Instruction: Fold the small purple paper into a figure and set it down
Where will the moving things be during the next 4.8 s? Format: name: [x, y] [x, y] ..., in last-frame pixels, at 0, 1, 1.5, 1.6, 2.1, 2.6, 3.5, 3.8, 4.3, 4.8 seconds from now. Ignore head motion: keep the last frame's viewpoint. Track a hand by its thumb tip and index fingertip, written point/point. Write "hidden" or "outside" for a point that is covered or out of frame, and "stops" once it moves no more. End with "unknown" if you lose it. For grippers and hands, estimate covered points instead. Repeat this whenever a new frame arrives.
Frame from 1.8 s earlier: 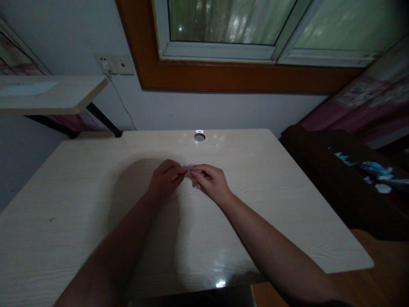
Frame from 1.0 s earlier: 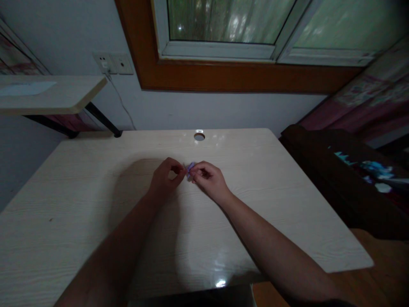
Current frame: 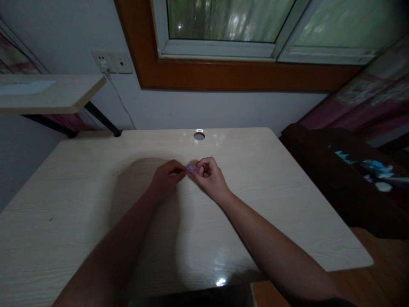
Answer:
small purple folded paper: [190, 169] [188, 168] [186, 165] [186, 165] [183, 166] [176, 161] [180, 166] [184, 168] [184, 169] [186, 171]
left hand: [187, 172]/[185, 172] [189, 172]/[182, 173] [188, 169]/[183, 168] [188, 170]/[183, 168] [187, 171]/[185, 170] [181, 165]/[179, 166] [183, 169]/[181, 170] [182, 168]/[181, 171] [183, 169]/[182, 172] [186, 171]/[183, 174]
right hand: [192, 173]/[199, 167] [191, 170]/[201, 166] [190, 170]/[200, 166] [190, 170]/[201, 166] [189, 172]/[198, 168] [189, 173]/[192, 171] [192, 172]/[192, 175] [189, 173]/[189, 172] [191, 174]/[186, 172] [191, 175]/[186, 174]

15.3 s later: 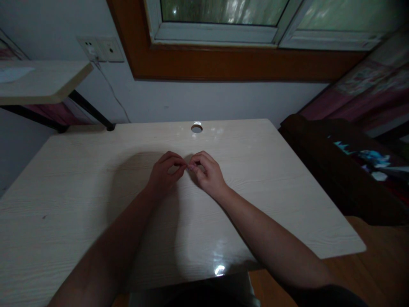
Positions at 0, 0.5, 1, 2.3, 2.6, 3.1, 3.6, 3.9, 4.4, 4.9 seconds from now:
small purple folded paper: [188, 165] [188, 164] [189, 166] [190, 165] [190, 165] [197, 159] [189, 163] stops
right hand: [191, 165]/[190, 167] [189, 165]/[190, 164] [191, 166]/[191, 168] [190, 165]/[191, 166] [192, 164]/[192, 166] [201, 156]/[200, 159] [190, 163]/[190, 164] [190, 164]/[191, 165] [190, 164]/[191, 166] [192, 161]/[193, 163]

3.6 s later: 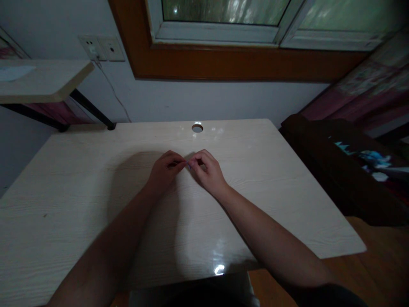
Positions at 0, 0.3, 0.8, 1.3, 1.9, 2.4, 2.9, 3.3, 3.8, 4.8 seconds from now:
left hand: [188, 163]/[185, 164] [188, 163]/[186, 164] [188, 164]/[185, 166] [185, 162]/[182, 164] [186, 165]/[185, 159] [185, 164]/[184, 159] [181, 160]/[180, 162] [183, 163]/[183, 163] [183, 162]/[183, 164] [183, 162]/[176, 159]
right hand: [191, 162]/[191, 164] [191, 163]/[191, 165] [191, 164]/[191, 166] [193, 161]/[193, 163] [196, 156]/[197, 156] [193, 162]/[192, 162] [191, 161]/[193, 155] [191, 162]/[190, 161] stops

